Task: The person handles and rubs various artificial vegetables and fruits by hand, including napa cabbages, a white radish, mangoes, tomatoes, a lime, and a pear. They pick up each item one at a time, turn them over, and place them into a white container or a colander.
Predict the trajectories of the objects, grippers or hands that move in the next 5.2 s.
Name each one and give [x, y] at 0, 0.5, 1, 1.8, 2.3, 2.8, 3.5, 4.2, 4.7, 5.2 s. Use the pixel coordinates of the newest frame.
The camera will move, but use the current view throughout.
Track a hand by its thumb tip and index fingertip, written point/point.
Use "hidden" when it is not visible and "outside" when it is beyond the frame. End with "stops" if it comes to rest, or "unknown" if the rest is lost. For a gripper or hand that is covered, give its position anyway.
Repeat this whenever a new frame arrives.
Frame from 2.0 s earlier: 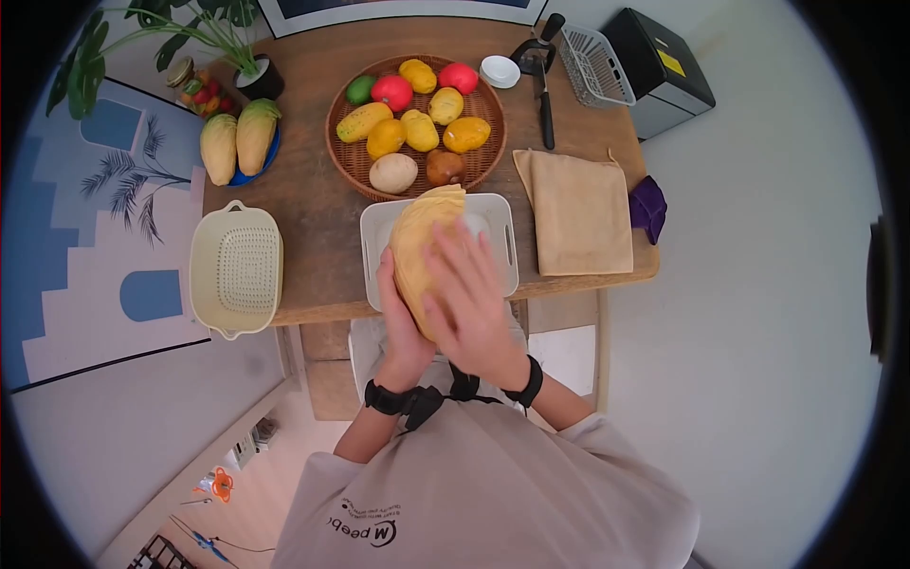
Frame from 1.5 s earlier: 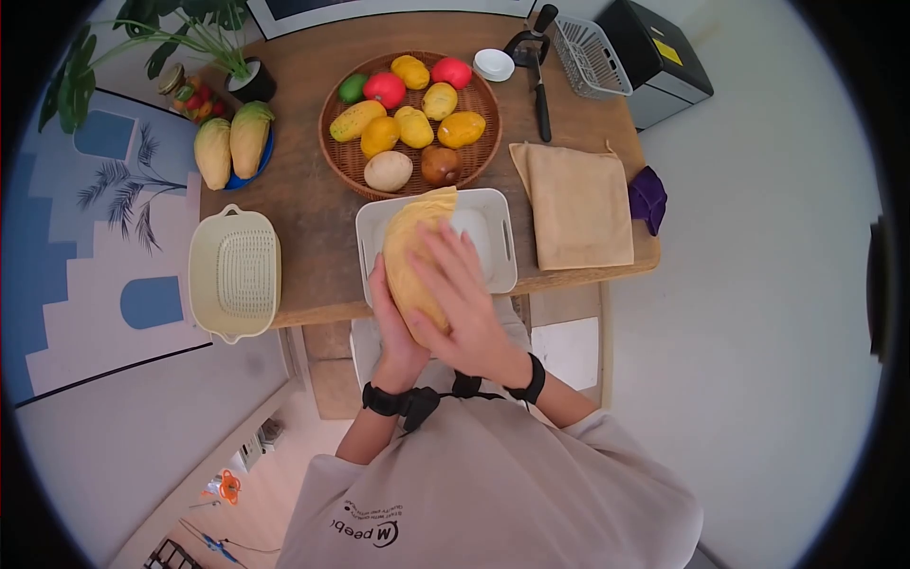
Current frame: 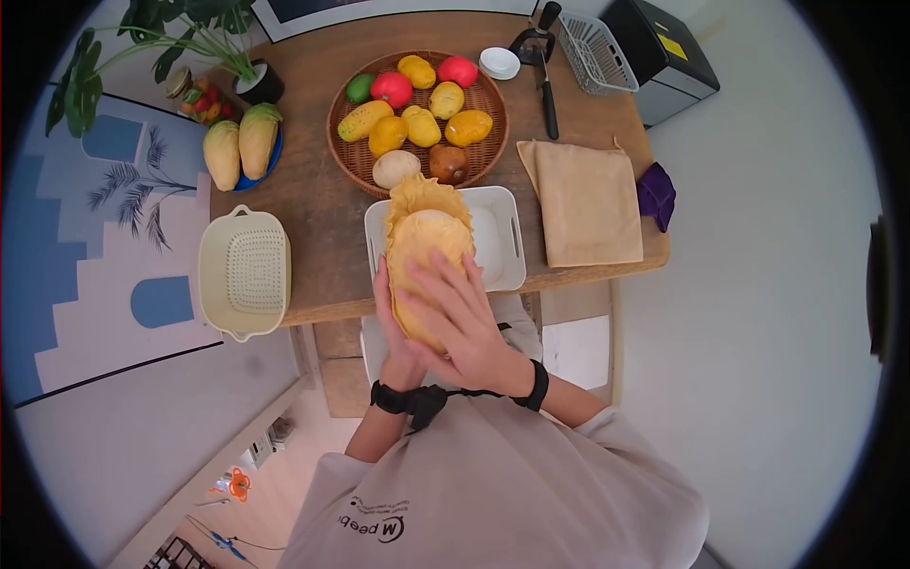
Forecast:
pale yellow artificial napa cabbage: [428, 266] [435, 279] [440, 279] [437, 264] [423, 271] [430, 266] [422, 265] [420, 287] [425, 292] [429, 289]
left hand: [381, 266]/[425, 242] [389, 278]/[425, 254] [396, 275]/[427, 251] [388, 276]/[415, 252] [382, 273]/[410, 249] [377, 289]/[392, 263] [378, 284]/[404, 260] [386, 284]/[417, 260] [400, 283]/[424, 258] [395, 278]/[433, 258]
right hand: [415, 340]/[405, 292] [451, 301]/[443, 249] [437, 327]/[424, 282] [419, 323]/[401, 291] [423, 302]/[415, 256] [412, 321]/[401, 283] [415, 320]/[405, 287] [439, 311]/[439, 260] [433, 335]/[422, 285] [425, 340]/[419, 289]

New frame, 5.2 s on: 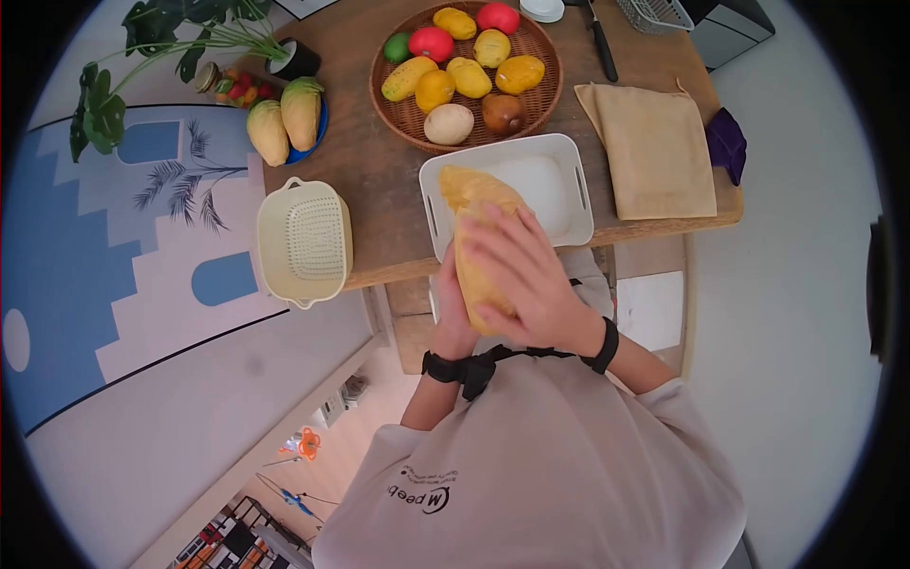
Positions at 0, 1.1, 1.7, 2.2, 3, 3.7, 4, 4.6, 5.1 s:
pale yellow artificial napa cabbage: [486, 248] [470, 233] [493, 251] [499, 259] [502, 252] [496, 258] [495, 252] [506, 241] [525, 257]
left hand: [452, 237]/[491, 213] [423, 228]/[454, 198] [422, 206]/[450, 175] [436, 205]/[465, 179] [428, 202]/[464, 183] [407, 204]/[458, 189] [409, 208]/[456, 191] [452, 212]/[465, 171] [501, 230]/[515, 193]
right hand: [481, 303]/[472, 249] [467, 306]/[503, 209] [505, 317]/[511, 221] [517, 320]/[508, 226] [520, 308]/[517, 216] [522, 306]/[514, 222] [522, 297]/[516, 214] [529, 297]/[510, 225] [541, 272]/[519, 235]

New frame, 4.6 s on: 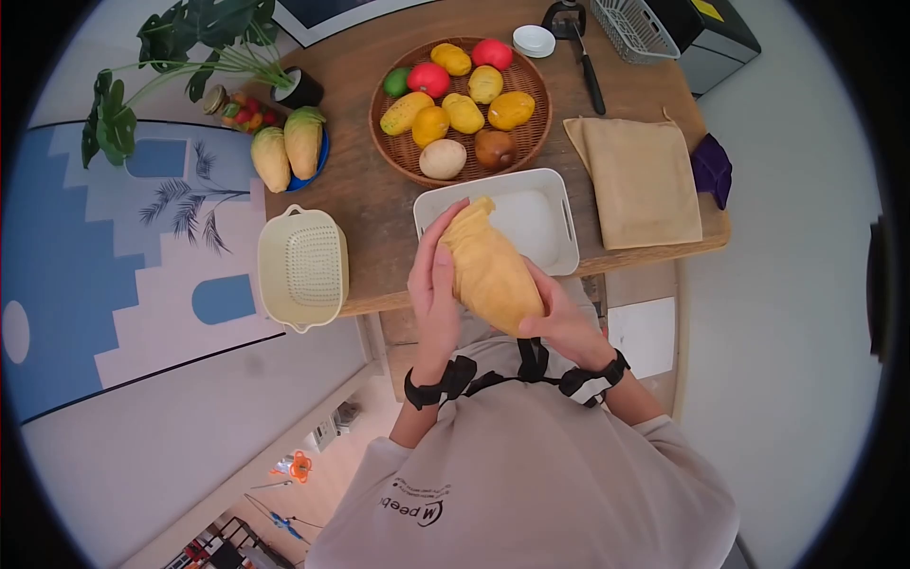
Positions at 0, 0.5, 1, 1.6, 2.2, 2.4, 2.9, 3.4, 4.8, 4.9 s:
pale yellow artificial napa cabbage: [492, 272] [510, 286] [516, 270] [507, 262] [490, 263] [513, 231] [534, 234] [514, 225] [469, 236] [469, 234]
left hand: [442, 245]/[455, 206] [487, 262]/[500, 227] [485, 261]/[496, 230] [442, 248]/[471, 210] [433, 242]/[463, 202] [439, 242]/[455, 197] [442, 237]/[472, 187] [450, 239]/[464, 192] [452, 265]/[463, 227] [441, 261]/[467, 229]
right hand: [514, 324]/[497, 257] [526, 300]/[506, 266] [530, 296]/[517, 250] [545, 292]/[517, 256] [506, 323]/[500, 249] [514, 282]/[523, 225] [533, 284]/[553, 226] [508, 278]/[537, 214] [463, 298]/[449, 259] [454, 323]/[433, 294]

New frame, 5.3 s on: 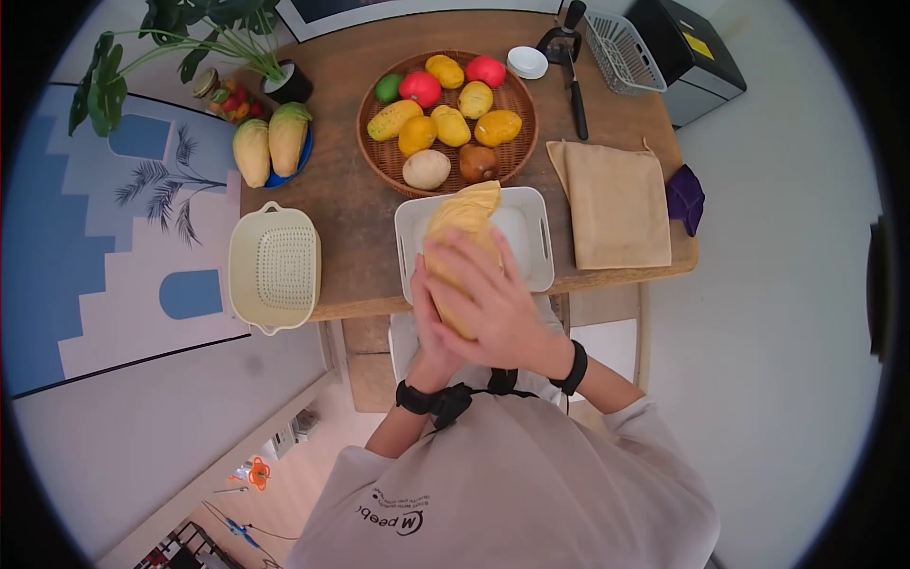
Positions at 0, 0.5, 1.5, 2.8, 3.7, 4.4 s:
right hand: [443, 319]/[433, 281] [452, 282]/[443, 224] [454, 321]/[441, 275] [461, 318]/[471, 248] [443, 317]/[436, 264] [452, 341]/[436, 309]

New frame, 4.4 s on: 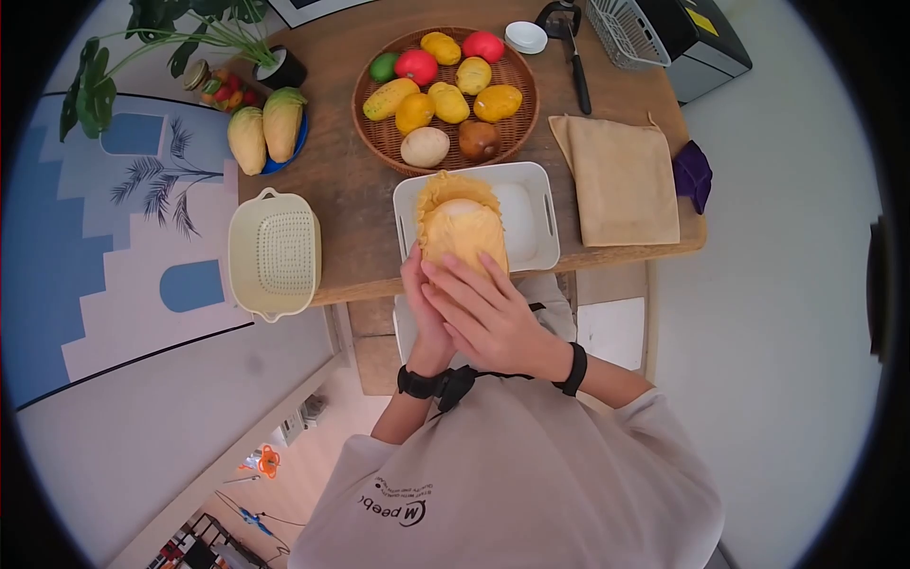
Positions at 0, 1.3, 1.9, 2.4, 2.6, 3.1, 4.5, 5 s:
pale yellow artificial napa cabbage: [461, 245] [443, 237] [444, 248] [439, 258] [441, 247] [444, 254] [463, 260] [454, 250]
left hand: [411, 255]/[442, 234] [403, 263]/[420, 231] [402, 259]/[429, 230] [398, 256]/[434, 223] [395, 247]/[429, 216] [411, 248]/[444, 219] [414, 244]/[459, 222] [405, 245]/[450, 226]
right hand: [454, 322]/[436, 290] [445, 317]/[427, 273] [447, 313]/[440, 263] [452, 290]/[452, 229] [448, 317]/[437, 267] [453, 287]/[453, 226] [459, 329]/[440, 289] [457, 315]/[435, 289]

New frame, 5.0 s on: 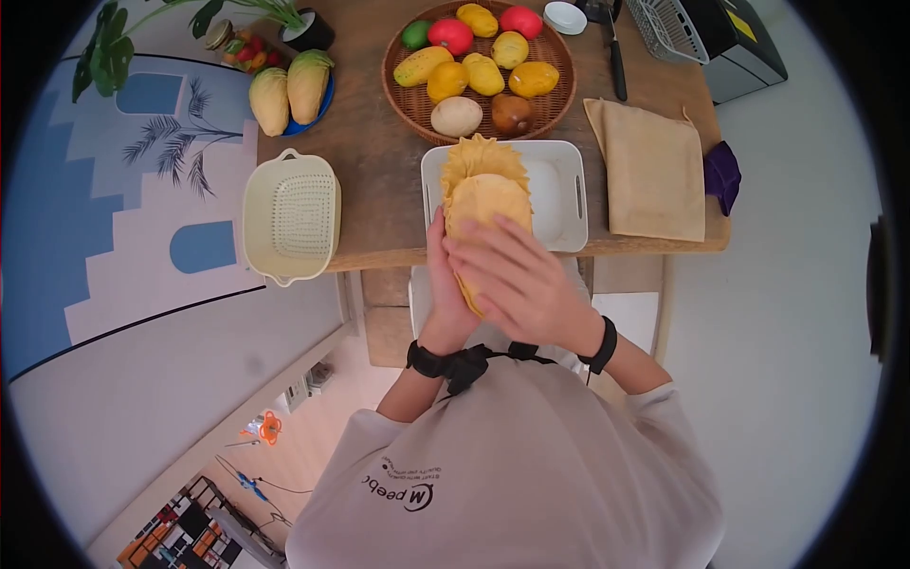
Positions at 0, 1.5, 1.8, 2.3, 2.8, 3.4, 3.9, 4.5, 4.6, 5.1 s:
pale yellow artificial napa cabbage: [485, 222] [491, 239] [490, 241] [479, 240] [475, 234] [478, 224] [470, 210] [494, 197] [488, 217] [510, 236]
left hand: [432, 213]/[481, 197] [444, 224]/[467, 196] [440, 225]/[478, 207] [432, 233]/[478, 208] [439, 225]/[492, 193] [423, 224]/[479, 192] [417, 207]/[450, 178] [470, 204]/[445, 157] [439, 192]/[437, 148] [457, 188]/[475, 158]
right hand: [483, 290]/[463, 261] [479, 274]/[493, 208] [491, 282]/[502, 210] [485, 312]/[482, 247] [480, 332]/[480, 264] [466, 355]/[450, 306] [471, 269]/[507, 186] [498, 260]/[536, 180] [497, 286]/[523, 199] [522, 295]/[534, 214]

